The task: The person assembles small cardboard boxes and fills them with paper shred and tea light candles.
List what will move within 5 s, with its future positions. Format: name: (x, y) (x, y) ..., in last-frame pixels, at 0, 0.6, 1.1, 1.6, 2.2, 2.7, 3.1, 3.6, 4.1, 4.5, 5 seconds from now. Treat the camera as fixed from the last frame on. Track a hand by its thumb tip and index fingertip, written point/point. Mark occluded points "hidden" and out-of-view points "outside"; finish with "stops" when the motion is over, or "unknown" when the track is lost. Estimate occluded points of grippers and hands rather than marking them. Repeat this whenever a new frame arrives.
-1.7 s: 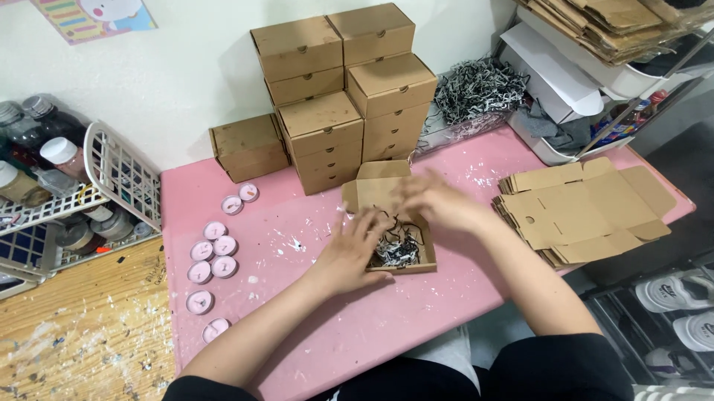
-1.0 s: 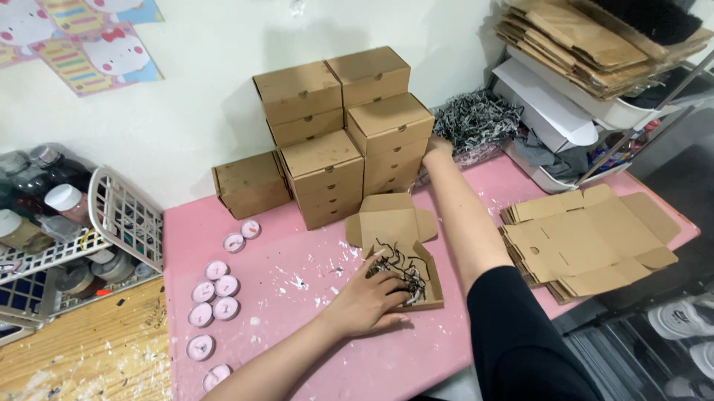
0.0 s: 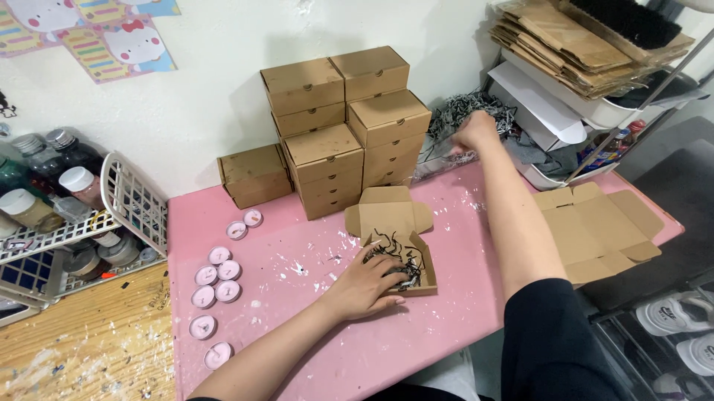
clump of black and white paper shred: (404, 265) (396, 281) stops
small clear plastic bag: (448, 154) (456, 128) (344, 235) (345, 251) (356, 255) (353, 251) (350, 254) (349, 257) (348, 267) (317, 264) (321, 257)
pink tea light candle: (220, 255) (220, 255) (220, 255) (220, 255) (225, 261) (239, 250) stops
pink tea light candle: (229, 270) (229, 270) (229, 270) (229, 270) (229, 270) (229, 270) (229, 270) (287, 241) hidden hidden hidden
pink tea light candle: (206, 275) (206, 275) (206, 275) (206, 275) (234, 270) (255, 267) (255, 270) (270, 251) hidden hidden hidden
pink tea light candle: (228, 291) (228, 291) (228, 291) (228, 291) (228, 291) (228, 291) (228, 291) (314, 255) stops
pink tea light candle: (203, 296) (203, 296) (203, 296) (203, 296) (233, 290) (256, 285) (256, 288) (282, 284) (309, 279) stops
pink tea light candle: (203, 326) (203, 326) (203, 326) (203, 326) (227, 319) (246, 313) (261, 309) (326, 271) (333, 273) (333, 273) (347, 243)
pink tea light candle: (219, 355) (219, 355) (219, 355) (219, 355) (219, 355) (219, 355) (263, 343) (324, 288) stops
left hand: (402, 301)/(404, 277) (393, 265)/(396, 242) (337, 212)/(343, 208) (349, 234)/(347, 226) (241, 269)/(226, 244) (236, 267)/(235, 250) (285, 361)/(248, 283) (334, 281)/(300, 246) (354, 246)/(352, 237) (305, 245)/(305, 238) (304, 253)/(305, 246)
right hand: (451, 135)/(460, 131) (465, 143)/(463, 140) (362, 236)/(364, 236) (364, 245)/(368, 226) (367, 249)/(369, 245) (368, 243)/(370, 241) (366, 247)/(368, 243) (367, 247)/(368, 244) (370, 236)/(360, 241) (348, 283)/(342, 259) (354, 254)/(352, 239)

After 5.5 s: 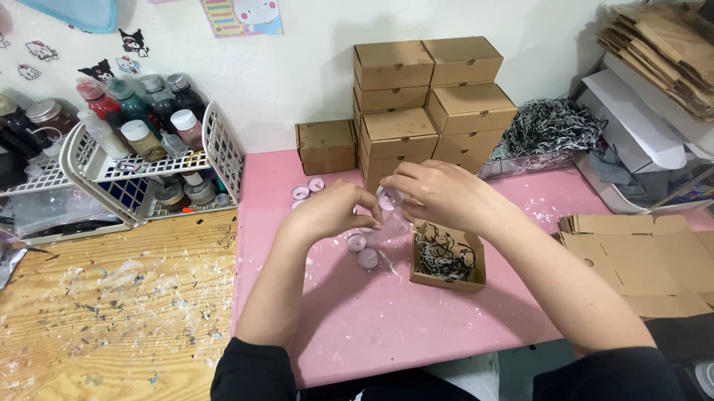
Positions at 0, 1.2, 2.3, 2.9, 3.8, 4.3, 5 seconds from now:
small brown cardboard box: (447, 255) (447, 255) (447, 255) (447, 255) (452, 253) (459, 254) (473, 262)
clump of black and white paper shred: (444, 258) (444, 258) (444, 258) (444, 258) (444, 258) (444, 258) (465, 260)
small clear plastic bag: (384, 226) (388, 228) (438, 214) (455, 246) (451, 255) (451, 255) (464, 263)
pink tea light candle: (388, 199) (392, 221) (441, 216) (459, 249) (450, 259) (450, 259) (468, 270)
left hand: (374, 228)/(376, 222) (389, 214)/(387, 208) (439, 208)/(435, 189) (433, 239)/(436, 219) (431, 280)/(423, 218) (437, 267)/(422, 204) (449, 295)/(447, 232)
right hand: (403, 210)/(386, 185) (400, 206)/(393, 203) (453, 223)/(446, 216) (476, 240)/(473, 224) (479, 244)/(477, 241) (485, 246)/(482, 244) (503, 248)/(527, 235)

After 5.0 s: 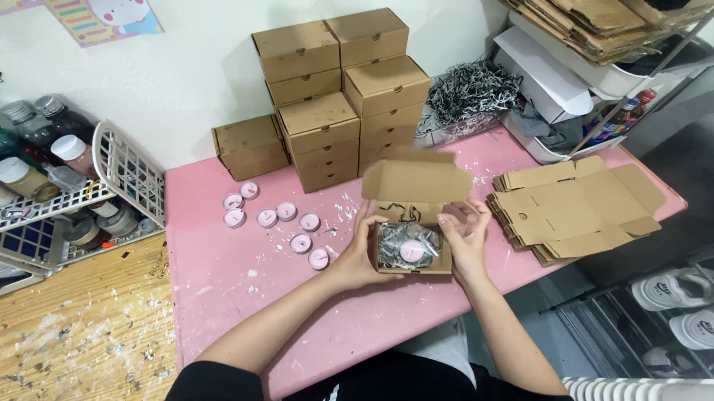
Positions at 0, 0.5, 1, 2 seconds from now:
small brown cardboard box: (412, 243) (402, 226) (397, 228) (320, 135)
clump of black and white paper shred: (402, 244) (392, 232) hidden hidden
small clear plastic bag: (407, 244) (398, 225) hidden hidden
pink tea light candle: (412, 251) (398, 232) hidden hidden
left hand: (399, 278)/(385, 217) (389, 254)/(360, 197) (391, 252)/(360, 200) (327, 174)/(292, 137)
right hand: (442, 220)/(462, 203) (418, 232)/(433, 196) (420, 230)/(422, 204) (416, 155)/(436, 115)

